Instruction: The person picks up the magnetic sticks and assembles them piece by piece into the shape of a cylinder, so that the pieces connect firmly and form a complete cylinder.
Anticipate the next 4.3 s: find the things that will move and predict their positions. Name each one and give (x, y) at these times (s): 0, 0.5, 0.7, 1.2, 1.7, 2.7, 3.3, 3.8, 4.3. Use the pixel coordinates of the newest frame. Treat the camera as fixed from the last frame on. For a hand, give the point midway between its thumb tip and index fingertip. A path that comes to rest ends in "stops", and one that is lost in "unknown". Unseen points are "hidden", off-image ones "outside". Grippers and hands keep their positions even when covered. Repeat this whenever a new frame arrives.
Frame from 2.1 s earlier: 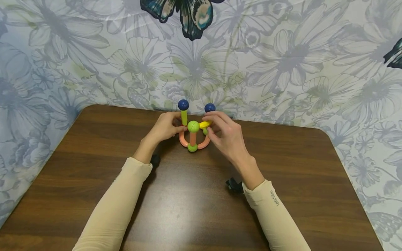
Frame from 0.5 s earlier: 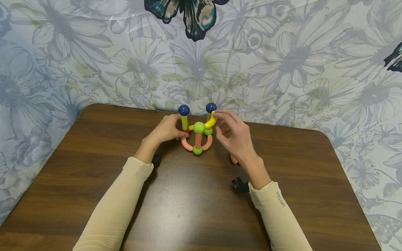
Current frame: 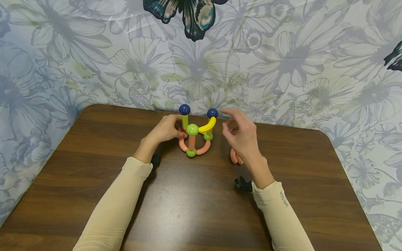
magnetic stick and ball structure: (196, 132) (196, 132) (195, 132) (194, 133) (192, 135) (191, 139) stops
yellow curved magnetic stick: (209, 126) (205, 129) (203, 130) (202, 132) (196, 135) (188, 141) (188, 141) (188, 140) (182, 142)
pink curved magnetic stick: (239, 159) (239, 159) (239, 159) (239, 155) (243, 153) (230, 138) (218, 140) (218, 139) (212, 137)
right hand: (218, 118) (229, 135) (234, 144) (236, 153) (238, 154) (225, 139) (214, 141) (214, 140) (207, 138)

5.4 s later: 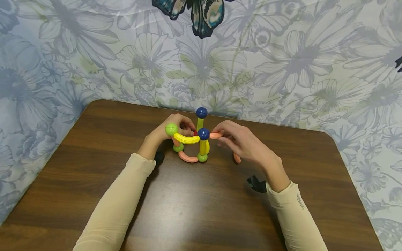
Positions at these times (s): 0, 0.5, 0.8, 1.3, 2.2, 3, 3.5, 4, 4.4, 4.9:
magnetic stick and ball structure: (192, 139) (193, 140) (194, 140) (195, 140) (196, 140) (197, 140) (197, 140) (199, 139) (199, 138) (204, 137)
yellow curved magnetic stick: (186, 140) (190, 142) (191, 142) (192, 141) (191, 142) (191, 143) (191, 142) (194, 141) (194, 141) (203, 141)
pink curved magnetic stick: (215, 136) (219, 135) (220, 135) (220, 135) (219, 136) (215, 134) (216, 133) (218, 130) (218, 123) (220, 119)
left hand: (189, 133) (179, 134) (172, 147) (176, 149) (177, 149) (177, 149) (178, 149) (179, 150) (179, 151) (185, 154)
right hand: (210, 138) (212, 138) (211, 139) (212, 139) (211, 138) (209, 134) (209, 135) (210, 130) (222, 130) (211, 147)

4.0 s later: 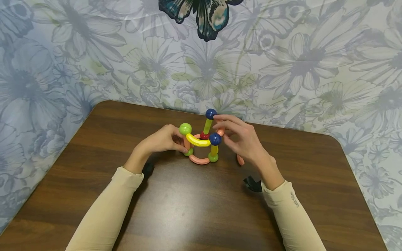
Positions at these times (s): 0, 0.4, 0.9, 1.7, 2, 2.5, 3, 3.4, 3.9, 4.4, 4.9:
magnetic stick and ball structure: (202, 140) (203, 139) (208, 138) (209, 136) (209, 136) (209, 134) (211, 133) (210, 133) (212, 132) (214, 127) (213, 122)
yellow curved magnetic stick: (197, 142) (198, 142) (207, 142) (209, 140) (210, 139) (216, 139) (223, 135) (224, 135) (226, 133) (231, 120) (227, 107)
pink curved magnetic stick: (221, 132) (221, 124) (224, 121) (225, 118) (223, 117) (218, 113) (216, 110) (216, 110) (216, 109) (211, 105) (202, 102)
left hand: (182, 150) (183, 152) (188, 155) (199, 125) (204, 130) (199, 129) (197, 131) (198, 131) (198, 132) stops
right hand: (214, 132) (226, 132) (215, 148) (215, 147) (214, 146) (215, 140) (218, 135) (215, 146) (201, 152) (211, 146) (214, 137)

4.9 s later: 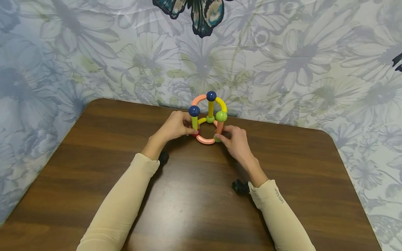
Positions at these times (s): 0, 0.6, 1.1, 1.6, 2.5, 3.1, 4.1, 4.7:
pink curved magnetic stick: (237, 155) (237, 155) (237, 155) (237, 155) (235, 150) (225, 144) (216, 124) (217, 121)
right hand: (210, 134) (214, 133) (215, 133) (220, 133) (228, 151) (218, 145) (210, 126) (211, 124)

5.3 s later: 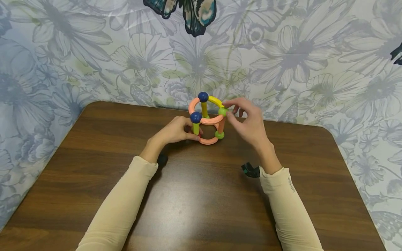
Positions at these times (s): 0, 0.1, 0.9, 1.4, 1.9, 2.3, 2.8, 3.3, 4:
magnetic stick and ball structure: (207, 119) (208, 119) (208, 119) (208, 119) (208, 119) (208, 122) (204, 125) stops
yellow curved magnetic stick: (216, 100) (217, 101) (218, 102) (220, 103) (219, 103) (223, 109) (221, 119) (219, 125) (218, 126)
pink curved magnetic stick: (193, 104) (193, 104) (194, 104) (195, 103) (195, 103) (198, 102) (203, 102) (205, 104) (211, 103)
pink curved magnetic stick: (212, 121) (213, 121) (213, 121) (212, 121) (210, 122) (206, 124) (194, 122) (191, 123) (190, 118)
left hand: (196, 136) (196, 135) (194, 135) (194, 135) (193, 135) (193, 134) (188, 129) stops
right hand: (220, 109) (225, 108) (212, 127) (219, 127) (208, 113) (205, 115) (208, 125) (208, 128) (211, 129)

